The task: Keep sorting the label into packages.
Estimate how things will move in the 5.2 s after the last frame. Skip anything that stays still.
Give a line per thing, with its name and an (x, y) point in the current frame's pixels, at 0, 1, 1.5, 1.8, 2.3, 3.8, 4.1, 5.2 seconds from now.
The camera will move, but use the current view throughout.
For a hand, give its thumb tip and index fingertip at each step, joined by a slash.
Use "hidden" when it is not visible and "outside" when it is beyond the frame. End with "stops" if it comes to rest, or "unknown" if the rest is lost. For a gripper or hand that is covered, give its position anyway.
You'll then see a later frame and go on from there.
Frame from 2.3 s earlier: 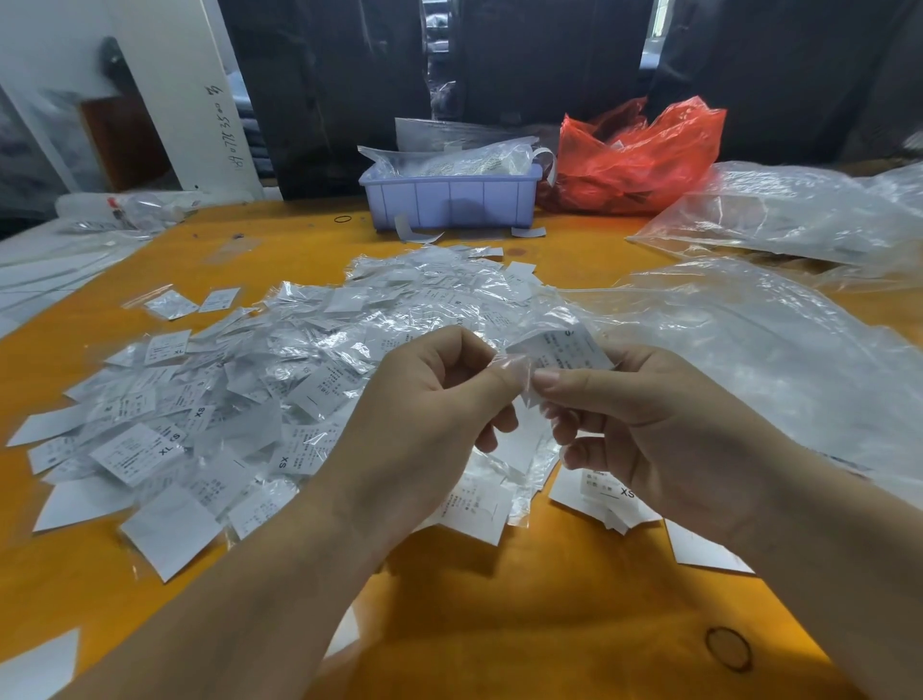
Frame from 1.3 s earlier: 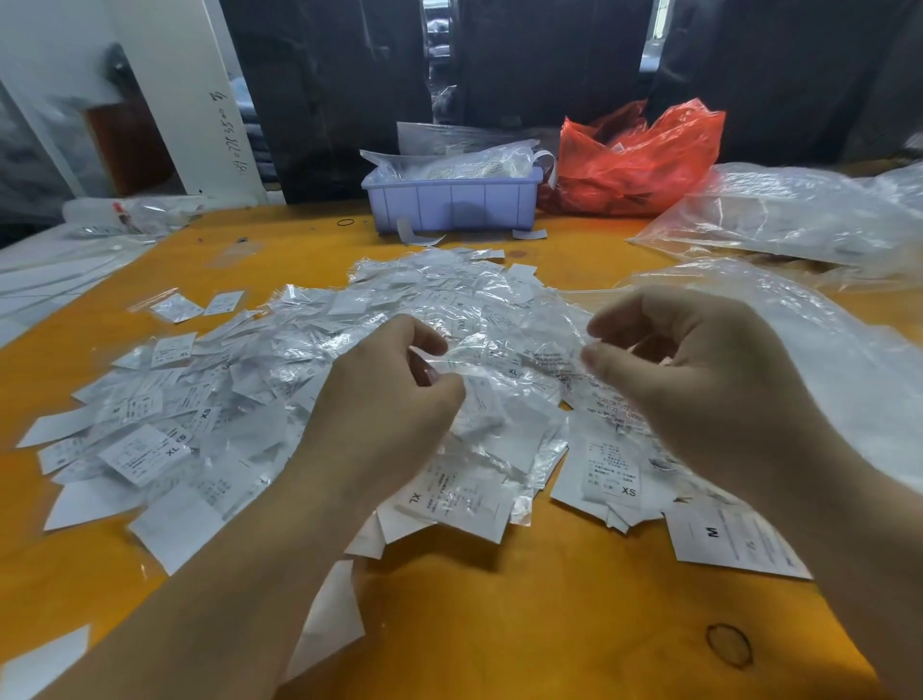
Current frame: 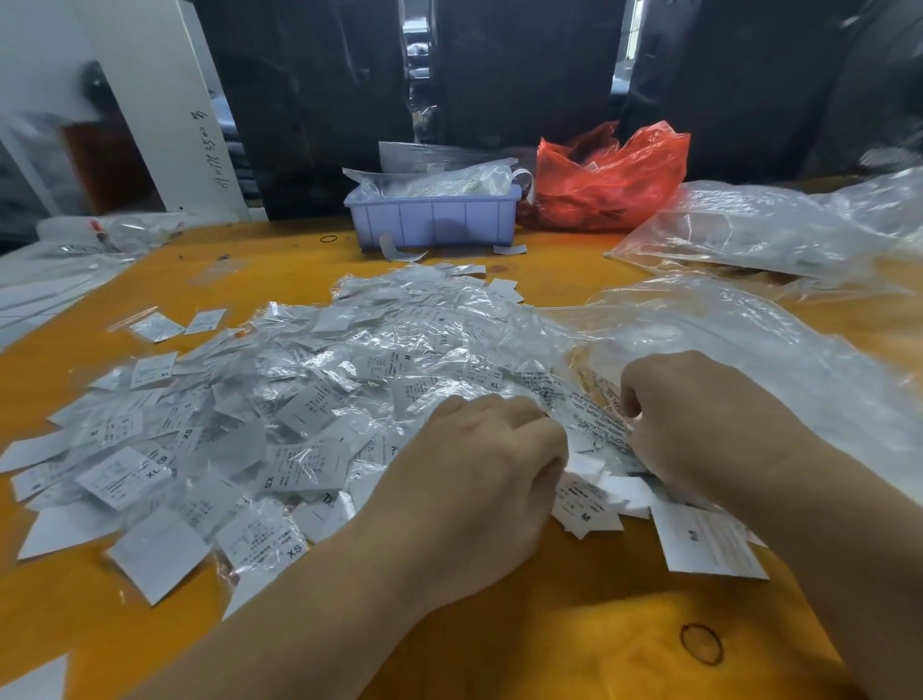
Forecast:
white XS size label: hidden hidden hidden (506, 407) (511, 378) (503, 355) (501, 348) (493, 365)
small clear plastic bag: hidden (543, 355) (531, 379) (541, 342) (526, 371) (531, 374) (535, 356) (550, 328)
left hand: (559, 453)/(553, 473) (590, 485)/(579, 476) (564, 456)/(559, 469) (479, 396)/(492, 378) (503, 333)/(527, 387) (493, 355)/(498, 382) (486, 351)/(494, 373) (473, 356)/(482, 364)
right hand: (653, 423)/(636, 420) (588, 374)/(567, 310) (567, 384)/(549, 371) (588, 351)/(577, 338) (540, 393)/(526, 374) (507, 443)/(525, 436) (529, 415)/(539, 410) (557, 349)/(552, 364)

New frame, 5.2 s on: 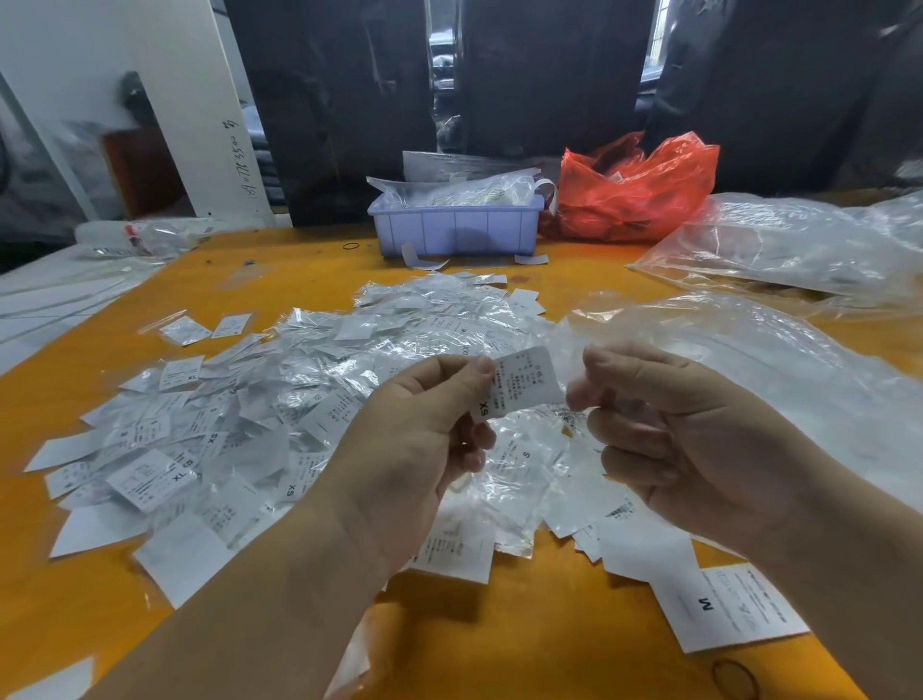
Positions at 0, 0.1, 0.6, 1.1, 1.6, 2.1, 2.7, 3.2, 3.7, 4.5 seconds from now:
white XS size label: (521, 382) (523, 396) (531, 423) (513, 400) (550, 446) (549, 458) (538, 473) (537, 451) (522, 451) (527, 475)
small clear plastic bag: (580, 346) (577, 348) (559, 382) (570, 372) (578, 383) (571, 386) (570, 393) (562, 400) (555, 399) (554, 406)
left hand: (500, 372)/(510, 381) (502, 380)/(505, 386) (535, 417)/(518, 366) (517, 377)/(536, 385) (562, 416)/(576, 444) (574, 443)/(568, 466) (569, 463)/(570, 483) (569, 432)/(551, 440) (552, 433)/(551, 438) (566, 465)/(561, 469)
right hand: (588, 368)/(581, 383) (589, 366)/(586, 383) (558, 418)/(565, 422) (562, 407)/(561, 430) (581, 409)/(616, 434) (577, 430)/(609, 450) (584, 410)/(620, 440) (581, 432)/(607, 458) (564, 423)/(561, 442) (550, 408)/(567, 445)

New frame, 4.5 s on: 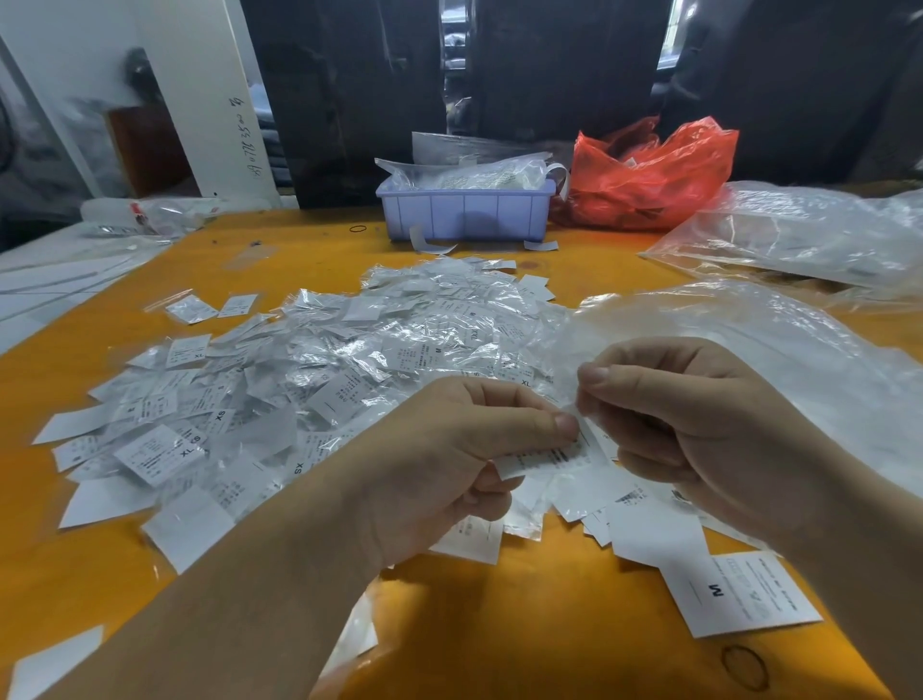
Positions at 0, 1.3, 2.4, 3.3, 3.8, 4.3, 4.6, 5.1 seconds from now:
white XS size label: (539, 456) (544, 403) (599, 379) hidden hidden hidden hidden hidden
small clear plastic bag: (570, 387) (556, 393) (590, 379) hidden hidden hidden hidden hidden
small clear plastic bag: hidden hidden hidden hidden (524, 455) (530, 436) (546, 452) (575, 453)
left hand: (580, 446)/(574, 451) (562, 376)/(561, 400) (559, 403)/(567, 377) (474, 339)/(464, 350) (549, 477)/(542, 438) (544, 414)/(534, 416) (539, 378)/(561, 415) (619, 488)/(579, 433)
right hand: (565, 389)/(582, 426) (565, 401)/(559, 424) (565, 425)/(540, 426) (559, 462)/(565, 437) (565, 467)/(572, 463) (570, 425)/(576, 437) (577, 428)/(584, 439) (581, 422)/(587, 438)

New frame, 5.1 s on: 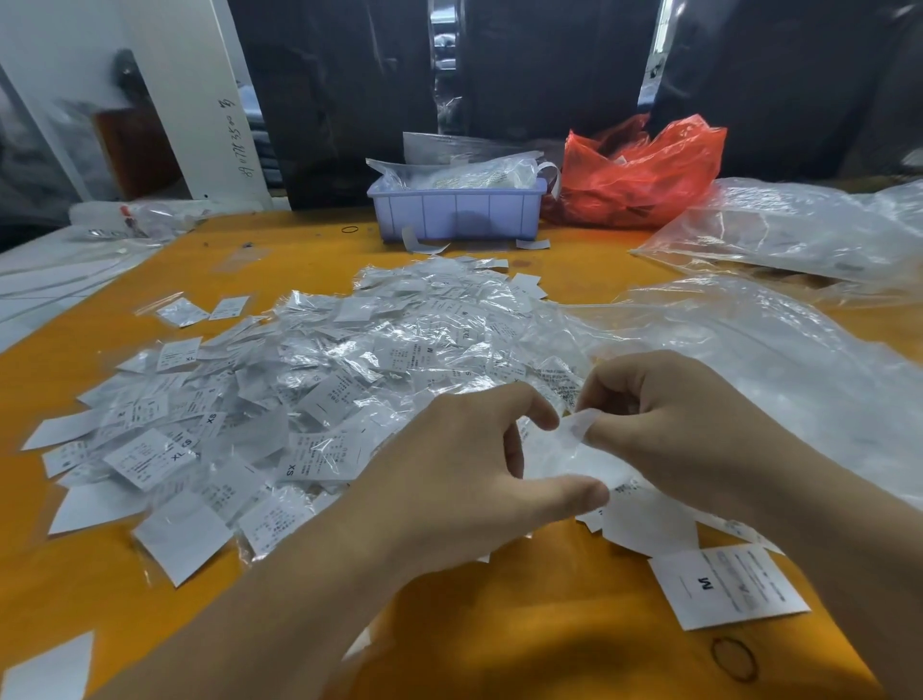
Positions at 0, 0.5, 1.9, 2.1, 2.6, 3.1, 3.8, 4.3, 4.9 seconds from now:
white XS size label: hidden hidden (570, 449) (578, 429) (572, 422) (566, 414) (578, 379) (573, 387) (563, 385)
small clear plastic bag: (565, 450) (535, 448) (530, 379) (538, 377) (538, 390) (518, 387) (481, 362) (481, 350) (523, 373)
left hand: (609, 484)/(569, 430) (544, 422)/(540, 432) (506, 379)/(527, 352) (526, 381)/(541, 369) (536, 390)/(549, 360) (527, 401)/(545, 366) (495, 356)/(476, 322) (510, 383)/(484, 307) (553, 397)/(548, 379)
right hand: (571, 419)/(578, 435) (583, 430)/(590, 447) (545, 408)/(555, 378) (546, 372)/(576, 375) (523, 417)/(532, 411) (552, 394)/(540, 389) (582, 389)/(605, 376) (591, 385)/(576, 358) (555, 391)/(569, 385)

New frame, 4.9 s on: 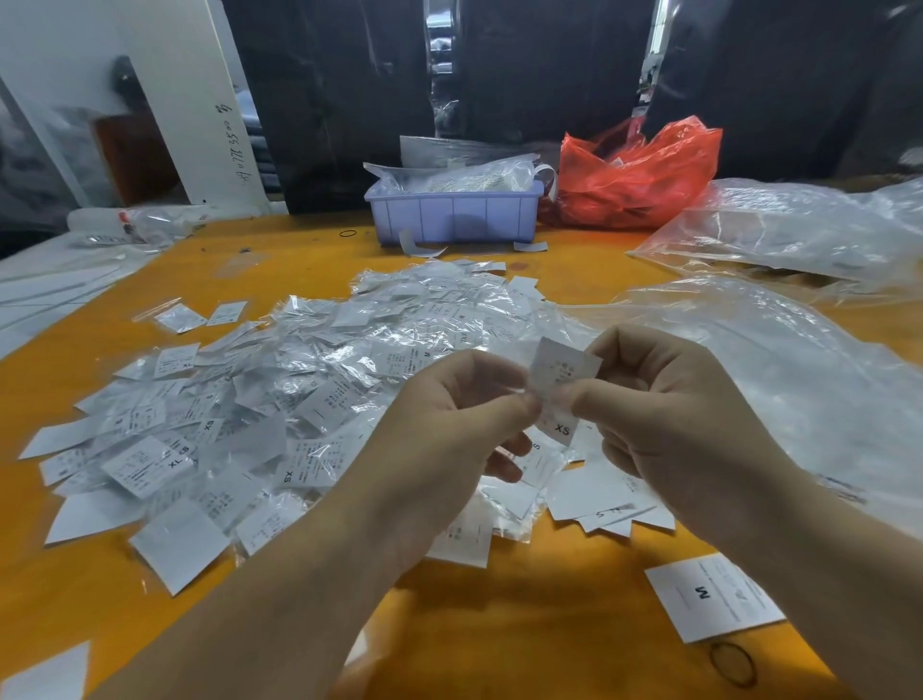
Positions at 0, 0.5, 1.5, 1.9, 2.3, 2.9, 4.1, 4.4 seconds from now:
white XS size label: (560, 390) (556, 406) (568, 462) (590, 355) (589, 363) (586, 371) (572, 389) (586, 375)
small clear plastic bag: (519, 378) (514, 367) (533, 418) (548, 388) stops
left hand: (549, 402)/(544, 383) (534, 386)/(539, 396) (533, 396)/(534, 416) (544, 396)/(540, 411) (549, 402)/(544, 413) stops
right hand: (551, 396)/(565, 389) (561, 369)/(533, 379) (539, 433)/(533, 443) (583, 356)/(586, 333) (580, 356)/(585, 337) (581, 365)/(579, 346) (565, 382)/(563, 363) (577, 367)/(577, 345)

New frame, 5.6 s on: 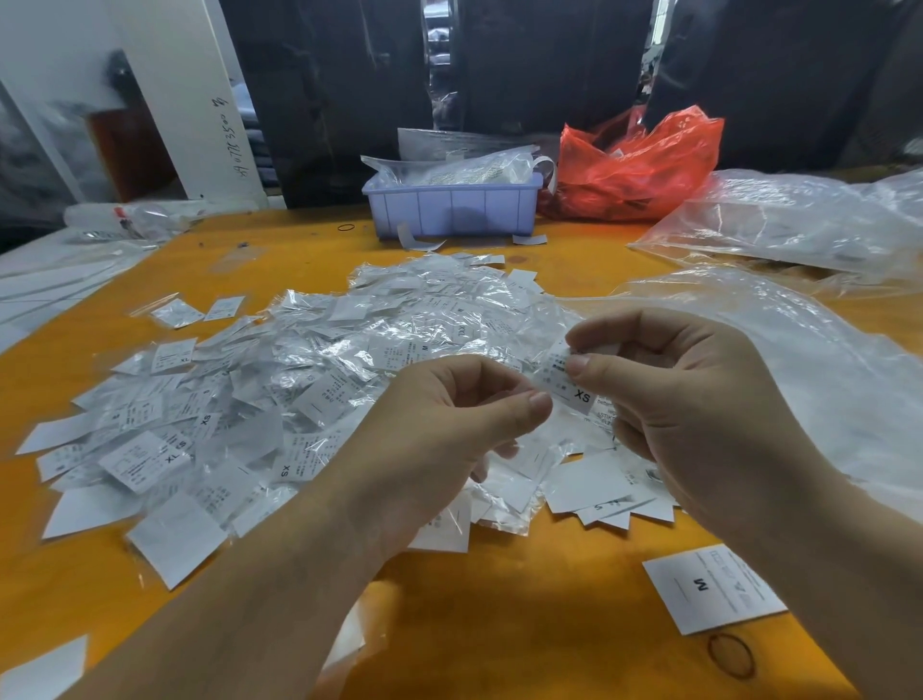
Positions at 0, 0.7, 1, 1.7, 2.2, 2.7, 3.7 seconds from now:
white XS size label: (567, 380) (549, 377) (549, 367) (511, 407) (505, 415) (498, 402) (520, 465)
small clear plastic bag: (549, 384) (543, 380) (546, 370) (515, 404) (510, 409) (503, 399) (520, 462)
left hand: (559, 404)/(548, 410) (545, 384)/(552, 408) (551, 393)/(561, 403) (553, 404)/(554, 396) (540, 378)/(544, 393) (519, 370)/(525, 374) (473, 345)/(475, 355)
right hand: (559, 365)/(560, 346) (562, 354)/(563, 327) (562, 348)/(582, 330) (541, 383)/(539, 377) (541, 396)/(531, 386) (542, 399)/(533, 402) (560, 409)/(561, 407)

